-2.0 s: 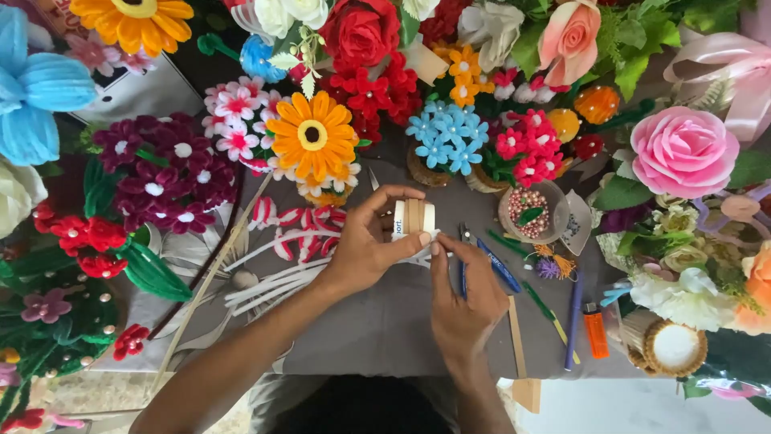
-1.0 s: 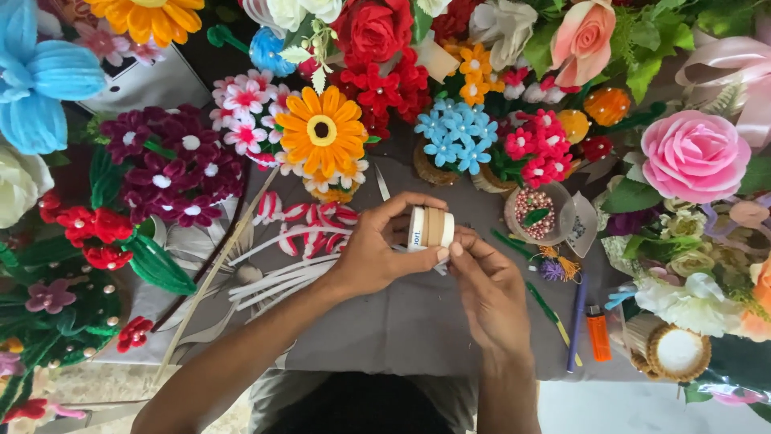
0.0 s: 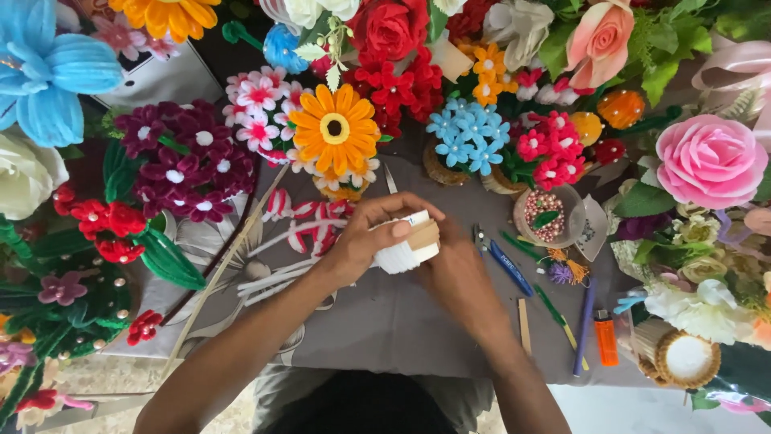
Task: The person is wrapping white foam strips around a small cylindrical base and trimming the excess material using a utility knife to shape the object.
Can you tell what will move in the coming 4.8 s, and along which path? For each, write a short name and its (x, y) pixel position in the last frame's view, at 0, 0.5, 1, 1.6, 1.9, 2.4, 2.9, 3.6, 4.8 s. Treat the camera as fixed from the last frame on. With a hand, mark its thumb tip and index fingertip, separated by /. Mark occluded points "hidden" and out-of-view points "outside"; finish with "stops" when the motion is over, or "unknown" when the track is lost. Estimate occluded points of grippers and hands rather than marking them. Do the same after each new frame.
small white cylindrical pot with tan band: (406, 244) (416, 281) (422, 260) (421, 290) (425, 288) (429, 281) (427, 234) (423, 230) (419, 224)
white pipe cleaner strip: (320, 224) (396, 214) (438, 254) (446, 302) (451, 302) (436, 306) (492, 283) (478, 277) (455, 357)
left hand: (408, 225)/(437, 212) (435, 275)/(456, 269) (441, 228)/(456, 240) (446, 271)/(450, 281) (440, 268)/(442, 279) (459, 264)/(448, 282) (426, 211)/(455, 209) (426, 216)/(443, 212) (433, 229)/(448, 202)
right hand: (418, 257)/(420, 233) (467, 238)/(465, 231) (467, 327)/(472, 317) (418, 250)/(415, 235) (414, 231)/(416, 224) (445, 210)/(435, 207) (441, 254)/(459, 235) (431, 252)/(432, 242) (451, 251)/(445, 259)

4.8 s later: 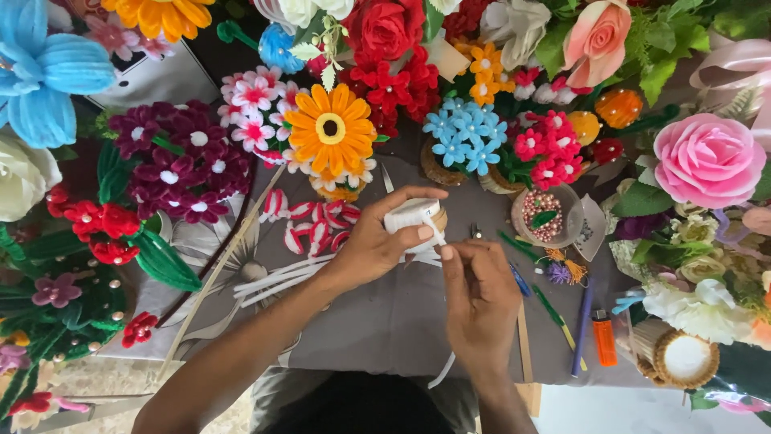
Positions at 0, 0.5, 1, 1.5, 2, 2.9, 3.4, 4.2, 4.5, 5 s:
small white cylindrical pot with tan band: (416, 224) (415, 226) (416, 229) (416, 237) (414, 240) (410, 222) (408, 218) (414, 222) (422, 237) (418, 239)
white pipe cleaner strip: (452, 358) (447, 358) (445, 348) (437, 300) (435, 304) (438, 297) (437, 303) (446, 301) (477, 301) (498, 302)
left hand: (430, 229)/(445, 202) (436, 231)/(446, 205) (435, 232)/(448, 211) (441, 243)/(451, 212) (436, 246)/(447, 219) (436, 223)/(443, 195) (420, 209)/(433, 192) (406, 190)/(441, 185) (429, 232)/(439, 199) (433, 248)/(438, 212)
right hand: (448, 251)/(442, 259) (436, 254)/(429, 270) (435, 255)/(428, 278) (442, 234)/(435, 222) (435, 239)/(425, 226) (449, 222)/(451, 213) (424, 244)/(420, 259) (425, 247)/(420, 248) (442, 255)/(438, 257) (442, 253)/(431, 260)

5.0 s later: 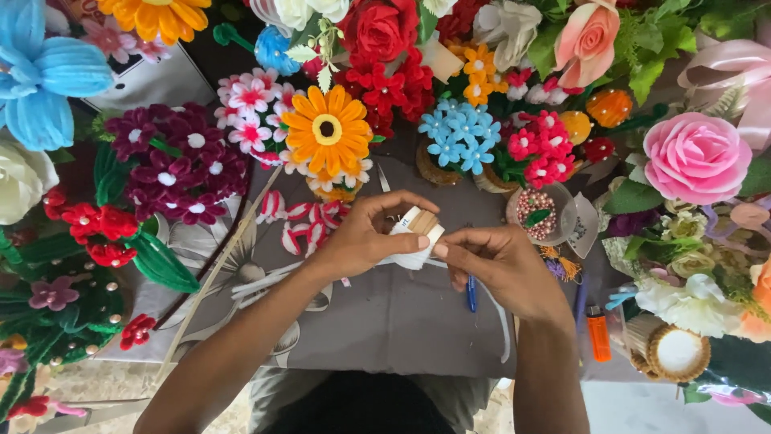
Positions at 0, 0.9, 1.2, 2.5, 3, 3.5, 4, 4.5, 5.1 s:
small white cylindrical pot with tan band: (414, 237) (415, 226) (417, 228) (415, 222) (415, 223) (414, 217) (417, 218) (421, 220) (426, 226)
white pipe cleaner strip: (494, 298) (496, 254) (509, 242) (513, 237) (512, 239) (521, 245) stops
blue-handled cutting pliers: (472, 285) (472, 285) (472, 285) (450, 274) (450, 275) (450, 272) (421, 295) stops
left hand: (430, 246)/(434, 211) (428, 229)/(430, 203) (431, 232)/(430, 205) (429, 229)/(426, 199) (431, 231)/(427, 199) (428, 227)/(425, 194) (430, 228)/(425, 195) (433, 231)/(428, 196) (443, 245)/(439, 201)
right hand: (438, 251)/(427, 258) (446, 306)/(462, 298) (463, 283)/(506, 255) (460, 284)/(441, 297) (457, 285)/(441, 303) (459, 287)/(439, 296) (411, 314)/(436, 277) (444, 245)/(451, 235) (448, 238)/(439, 246)

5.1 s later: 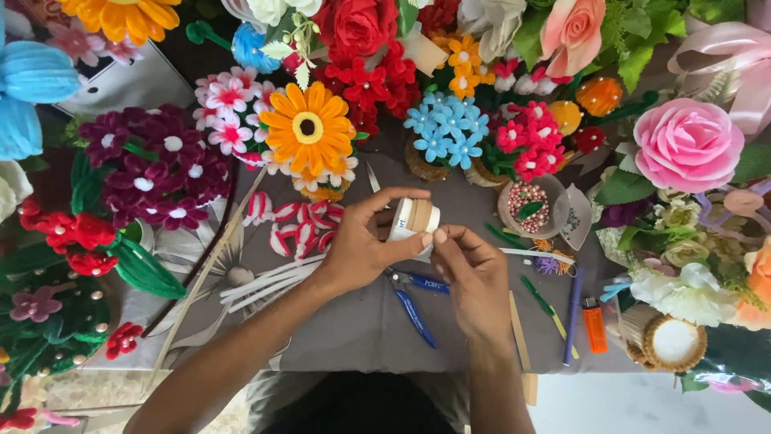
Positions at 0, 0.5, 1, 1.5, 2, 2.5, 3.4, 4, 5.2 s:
small white cylindrical pot with tan band: (414, 223) (401, 215) (404, 220) (403, 219) (402, 212) (398, 212) (395, 211) (396, 213) (396, 219)
white pipe cleaner strip: (512, 251) (512, 251) (512, 251) (528, 255) (467, 221) (416, 303) (417, 306) (415, 310) (394, 299)
left hand: (432, 241)/(427, 197) (420, 221)/(416, 185) (418, 235)/(423, 190) (417, 234)/(423, 189) (413, 223)/(419, 183) (413, 222)/(411, 188) (415, 222)/(410, 190) (415, 225)/(410, 192) (419, 229)/(420, 192)
right hand: (438, 234)/(428, 242) (466, 261)/(459, 242) (449, 256)/(445, 250) (452, 250)/(448, 240) (476, 236)/(475, 227) (415, 254)/(417, 244) (410, 248)/(409, 245) (408, 252)/(406, 251) (415, 218)/(410, 211)

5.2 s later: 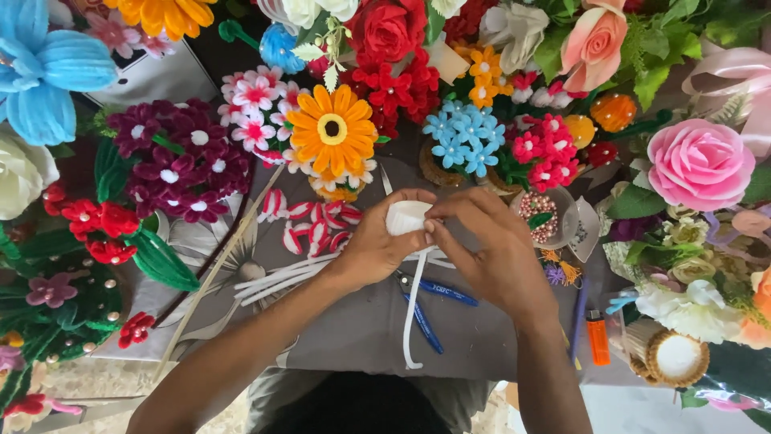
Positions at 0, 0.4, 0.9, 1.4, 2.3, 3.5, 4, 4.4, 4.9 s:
small white cylindrical pot with tan band: (410, 223) (412, 225) (407, 214) (406, 214) (425, 239) (422, 225) stops
white pipe cleaner strip: (412, 301) (409, 298) (420, 296) (418, 295) (500, 270) (493, 239) (494, 244) (519, 242) (519, 242)
blue-handled cutting pliers: (423, 299) (423, 299) (423, 299) (423, 299) (423, 299) (454, 275) (457, 281) (461, 281) (429, 300)
left hand: (432, 234)/(434, 197) (440, 246)/(436, 206) (423, 217)/(421, 190) (421, 205)/(423, 183) (441, 251)/(440, 211) (431, 231)/(429, 200) (437, 237)/(434, 204) stops
right hand: (432, 223)/(428, 216) (430, 230)/(431, 230) (419, 245)/(414, 254) (415, 237)/(407, 243) (468, 248)/(472, 236) (466, 293)/(442, 285) (468, 287)/(447, 301) (466, 283)/(444, 294) (419, 324)/(443, 286)

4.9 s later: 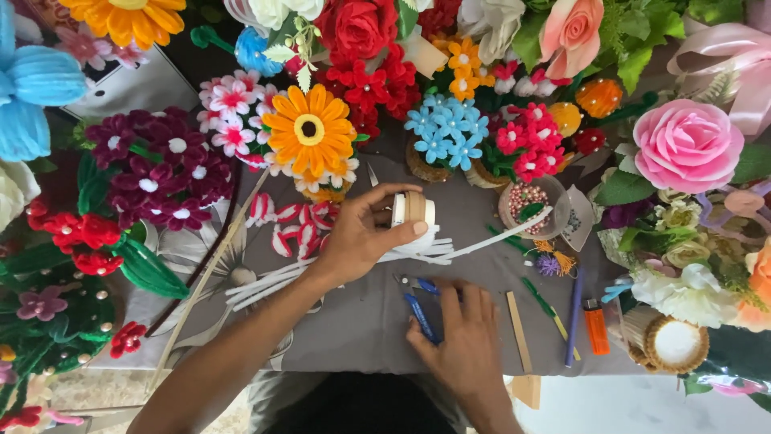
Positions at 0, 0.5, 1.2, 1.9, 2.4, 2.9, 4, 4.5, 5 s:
small white cylindrical pot with tan band: (413, 221) (416, 227) (419, 229) (416, 226) (414, 224) (417, 226) (409, 238) stops
left hand: (422, 229)/(421, 195) (428, 234)/(425, 193) (428, 230)/(431, 192) (428, 236)/(425, 191) (426, 231)/(423, 190) (431, 234)/(428, 194) (403, 199)/(439, 202) (407, 204)/(428, 221) (413, 207)/(425, 217)
right hand: (413, 322)/(436, 282) (449, 244)/(445, 236) (447, 234)/(441, 239) (448, 237)/(450, 230) (440, 239)/(438, 230) (435, 232)/(431, 232) (402, 271)/(441, 240) (417, 258)/(428, 246) (417, 257)/(423, 246)

